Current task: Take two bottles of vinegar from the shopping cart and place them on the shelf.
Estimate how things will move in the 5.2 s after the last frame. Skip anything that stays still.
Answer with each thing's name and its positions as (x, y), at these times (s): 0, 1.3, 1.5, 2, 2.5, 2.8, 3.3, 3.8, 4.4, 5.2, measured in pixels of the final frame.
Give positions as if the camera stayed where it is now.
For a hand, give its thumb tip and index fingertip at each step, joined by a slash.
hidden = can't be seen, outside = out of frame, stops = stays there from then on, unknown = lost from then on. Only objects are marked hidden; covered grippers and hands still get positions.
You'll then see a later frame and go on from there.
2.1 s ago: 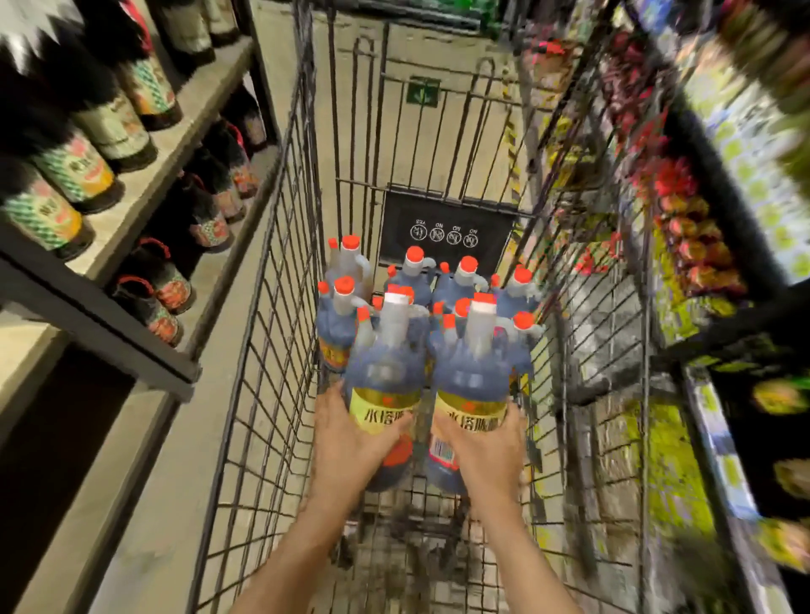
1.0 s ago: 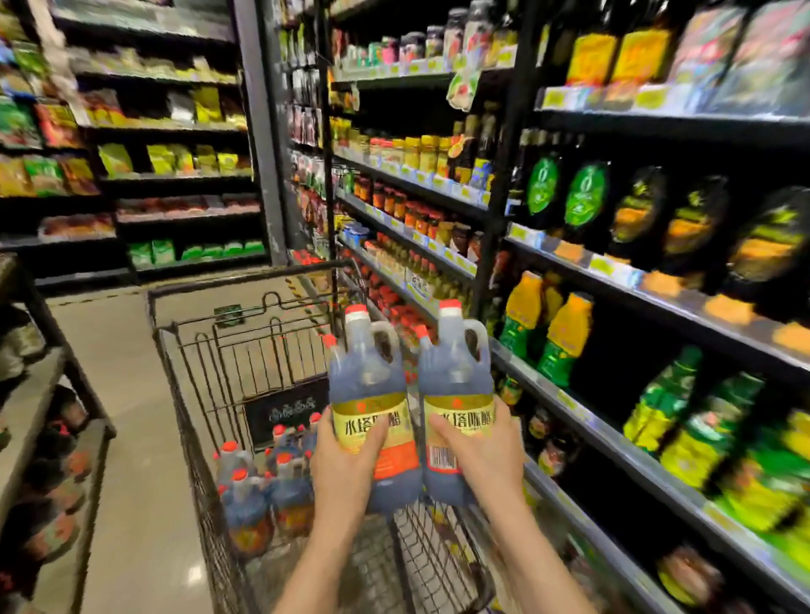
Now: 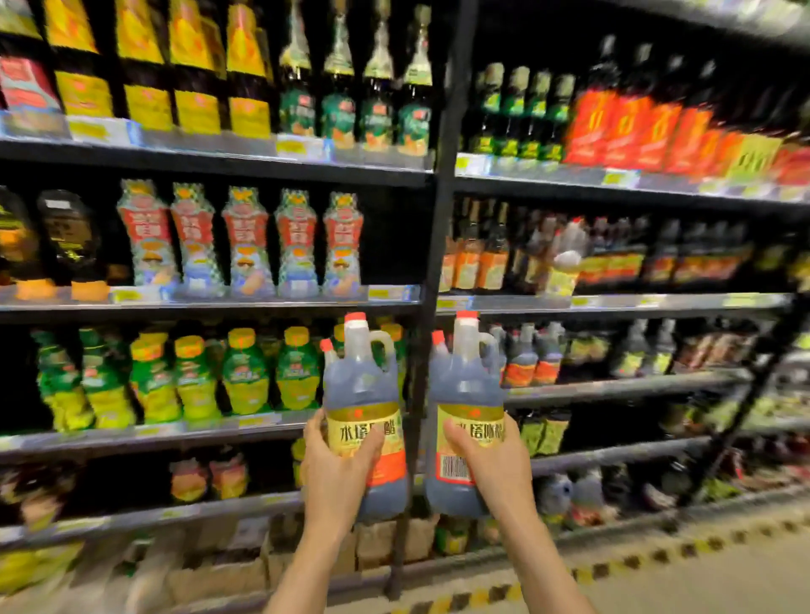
dark vinegar jug with yellow label: (364, 425) (652, 370) (656, 368) (630, 354) (604, 346) (596, 347) (596, 349) (591, 350) (598, 354) (598, 354)
dark vinegar jug with yellow label: (464, 423) (706, 391) (697, 382) (656, 361) (623, 351) (622, 350) (613, 354) (606, 356) (625, 352) (625, 352)
left hand: (385, 422)/(336, 404) (659, 377)/(613, 358) (661, 372)/(614, 359) (629, 356)/(590, 348) (604, 349)/(571, 342) (597, 353)/(565, 341) (598, 361)/(566, 347) (594, 363)/(563, 352) (599, 378)/(594, 367) (598, 448)/(594, 430)
right hand: (440, 422)/(464, 416) (690, 390)/(703, 394) (686, 381)/(692, 384) (646, 358)/(649, 364) (612, 353)/(621, 345) (611, 354)/(622, 344) (605, 367)/(616, 353) (601, 365)/(608, 350) (637, 364)/(638, 356) (619, 395)/(599, 374)

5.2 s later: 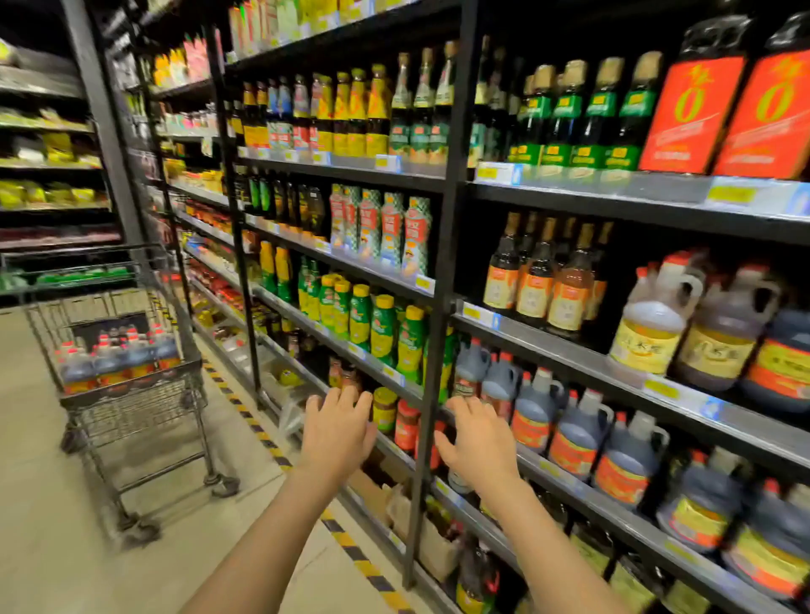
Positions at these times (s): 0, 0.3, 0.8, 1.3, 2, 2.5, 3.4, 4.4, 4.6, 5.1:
dark vinegar jug with orange-red label: (139, 358) (139, 358) (139, 358) (139, 358) (139, 358) (139, 358) (136, 360) (111, 326) (103, 294) (101, 246)
dark vinegar jug with orange-red label: (166, 353) (166, 353) (166, 353) (166, 353) (166, 353) (166, 353) (171, 361) (149, 330) (143, 299) (147, 250)
left hand: (364, 441)/(357, 415) (185, 413)/(177, 389) (97, 385)/(85, 369) (103, 336)/(92, 324) (109, 333)/(103, 332) (133, 366)/(124, 366) (150, 366)/(126, 368) (124, 329)/(97, 332) (118, 295)/(91, 300) (110, 243)/(89, 245)
right hand: (434, 427)/(448, 404) (252, 376)/(267, 351) (159, 345)/(171, 328) (147, 309)/(155, 299) (137, 332)/(150, 324) (151, 360)/(166, 353) (155, 371)/(178, 359) (135, 333)/(158, 329) (128, 300)/(150, 298) (134, 248)/(150, 247)

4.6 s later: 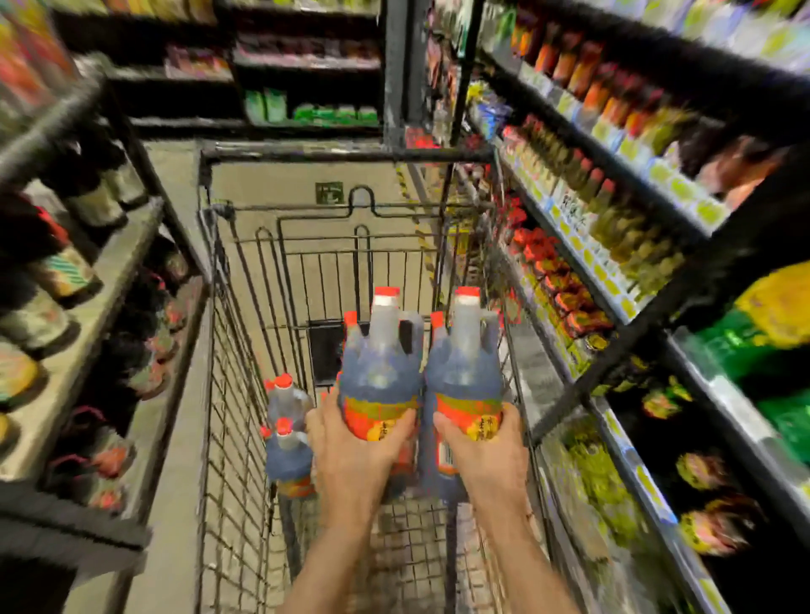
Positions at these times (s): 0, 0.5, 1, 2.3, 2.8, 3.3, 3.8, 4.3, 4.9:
dark vinegar jug with orange-red label: (380, 395) (440, 320) hidden hidden hidden hidden hidden hidden hidden
dark vinegar jug with orange-red label: (463, 398) (630, 362) hidden hidden hidden hidden hidden hidden hidden
left hand: (415, 408)/(348, 381) (490, 330)/(386, 277) unknown
right hand: (435, 416)/(481, 398) (577, 363)/(631, 349) unknown

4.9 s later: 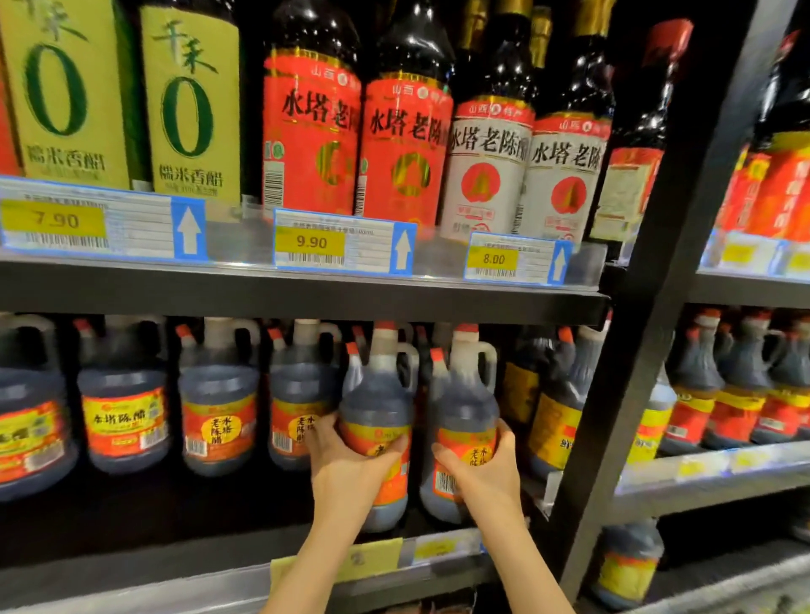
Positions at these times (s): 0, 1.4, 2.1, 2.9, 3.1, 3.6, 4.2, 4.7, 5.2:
dark vinegar jug with orange-red label: (376, 433) (401, 433) (383, 489) hidden hidden hidden hidden hidden hidden
dark vinegar jug with orange-red label: (459, 430) (475, 433) (481, 498) hidden hidden hidden hidden hidden hidden
left hand: (403, 436)/(345, 411) (412, 451)/(339, 419) outside unknown
right hand: (431, 442)/(483, 412) (438, 454)/(501, 416) outside/(201, 559) unknown

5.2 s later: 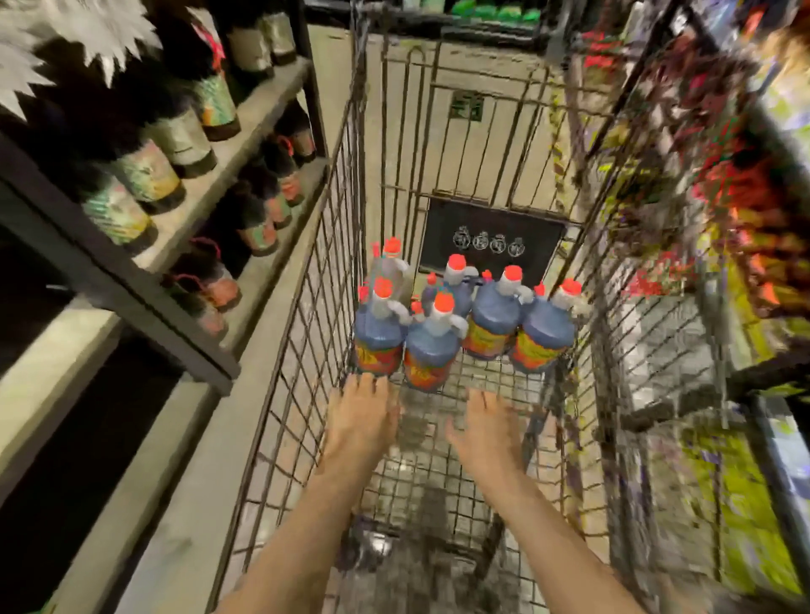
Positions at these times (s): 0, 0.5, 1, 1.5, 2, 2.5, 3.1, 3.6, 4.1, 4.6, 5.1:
dark vinegar jug with orange-red label: (378, 332) (378, 332) (409, 333) (412, 330) (431, 336) (756, 305) hidden hidden hidden hidden hidden
dark vinegar jug with orange-red label: (432, 346) (432, 346) (467, 353) (475, 350) (505, 358) outside hidden hidden hidden hidden hidden
left hand: (399, 407)/(380, 382) (393, 366)/(362, 340) (423, 366)/(380, 347) (434, 365)/(394, 330) (459, 363)/(405, 329) (801, 405)/(619, 267) unknown
right hand: (444, 410)/(468, 383) (402, 366)/(442, 350) (437, 378)/(474, 356) (438, 380)/(482, 357) (471, 385)/(513, 377) (788, 405)/outside unknown

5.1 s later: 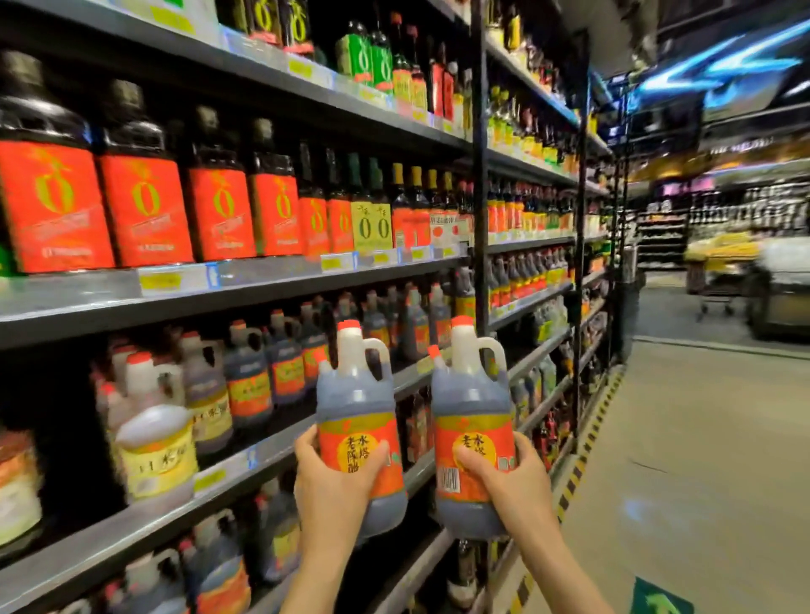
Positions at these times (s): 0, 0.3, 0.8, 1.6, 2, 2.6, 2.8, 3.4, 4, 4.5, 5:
dark vinegar jug with orange-red label: (358, 433) (382, 376) (387, 339) (368, 337) (367, 340) (376, 336) (376, 335) (377, 334) (391, 333) (391, 333) hidden
dark vinegar jug with orange-red label: (473, 433) (469, 382) (427, 347) (385, 347) (388, 346) (390, 345) (387, 344) (386, 343) (383, 341) (383, 341) hidden
left hand: (386, 440)/(327, 421) (399, 379)/(357, 371) (393, 342)/(356, 344) (377, 346)/(339, 340) (374, 353)/(335, 346) (386, 351)/(346, 350) (386, 352)/(348, 349) (386, 355)/(353, 349) (386, 381)/(377, 370) (332, 475)/(319, 458) unknown
right hand: (451, 445)/(485, 424) (455, 383)/(476, 375) (427, 343)/(433, 341) (389, 348)/(395, 332) (396, 348)/(398, 334) (401, 352)/(404, 338) (397, 350)/(401, 334) (398, 349)/(400, 335) (413, 348)/(410, 340) (351, 408)/(329, 391) unknown

